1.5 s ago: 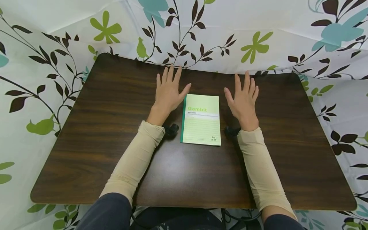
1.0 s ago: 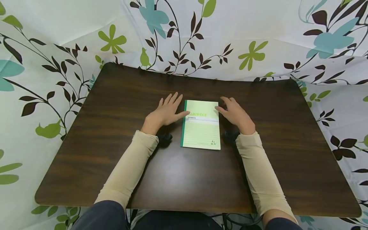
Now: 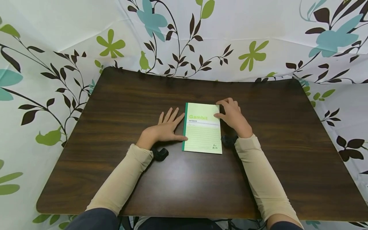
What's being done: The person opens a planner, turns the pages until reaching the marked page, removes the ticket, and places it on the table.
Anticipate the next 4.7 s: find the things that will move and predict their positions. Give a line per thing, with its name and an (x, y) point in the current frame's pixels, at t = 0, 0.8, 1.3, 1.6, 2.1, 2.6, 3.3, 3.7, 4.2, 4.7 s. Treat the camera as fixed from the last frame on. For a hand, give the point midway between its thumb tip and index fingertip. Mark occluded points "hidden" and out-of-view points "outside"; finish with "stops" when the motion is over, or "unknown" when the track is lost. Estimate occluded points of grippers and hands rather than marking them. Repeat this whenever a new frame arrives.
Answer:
green-covered lined notebook: (202, 128) (202, 128) (203, 128) (203, 128) (203, 125) (199, 127) (190, 124) (184, 125) stops
right hand: (215, 108) (215, 106) (217, 107) (218, 105) (214, 101) (198, 108) (208, 114) (211, 112) (213, 111) (215, 111)

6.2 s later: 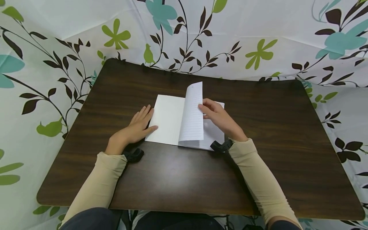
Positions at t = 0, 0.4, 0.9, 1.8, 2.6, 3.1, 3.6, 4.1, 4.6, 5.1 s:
right hand: (196, 106) (183, 111) (179, 113) (209, 110) (215, 108) (219, 113) (220, 115) (219, 113) (213, 113) (206, 107)

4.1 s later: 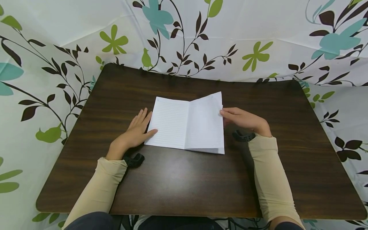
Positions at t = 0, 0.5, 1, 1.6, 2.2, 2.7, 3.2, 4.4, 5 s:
right hand: (217, 115) (212, 115) (204, 110) (191, 120) (187, 125) (185, 126) (196, 120) (217, 109) (220, 115)

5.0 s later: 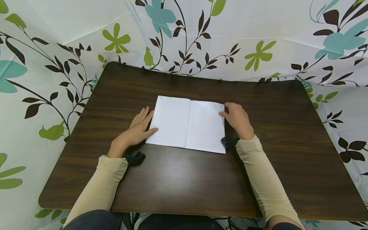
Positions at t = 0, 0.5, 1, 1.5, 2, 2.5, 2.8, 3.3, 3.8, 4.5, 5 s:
right hand: (222, 114) (222, 109) (223, 108) (222, 103) (220, 105) (220, 114) (213, 117) (200, 119) (189, 126) (185, 132) (211, 116)

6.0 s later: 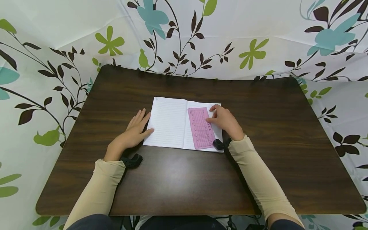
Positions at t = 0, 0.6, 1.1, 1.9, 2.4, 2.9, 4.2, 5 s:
pink paper ticket: (201, 128) (201, 128) (201, 127) (203, 125) (221, 121) (242, 117) (247, 124) (248, 120)
right hand: (208, 117) (206, 115) (206, 115) (209, 115) (226, 111) (248, 108) (256, 110) (220, 127)

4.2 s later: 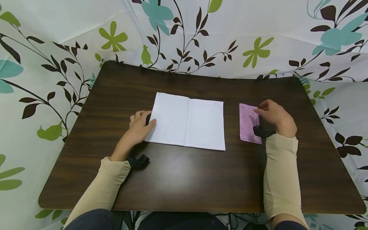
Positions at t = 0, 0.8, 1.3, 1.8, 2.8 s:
green-covered lined notebook: (187, 122) (189, 123) (183, 121) (182, 120) (202, 122)
left hand: (150, 116) (150, 123) (143, 117) (146, 112) (206, 109)
right hand: (259, 109) (222, 125) (216, 121) stops

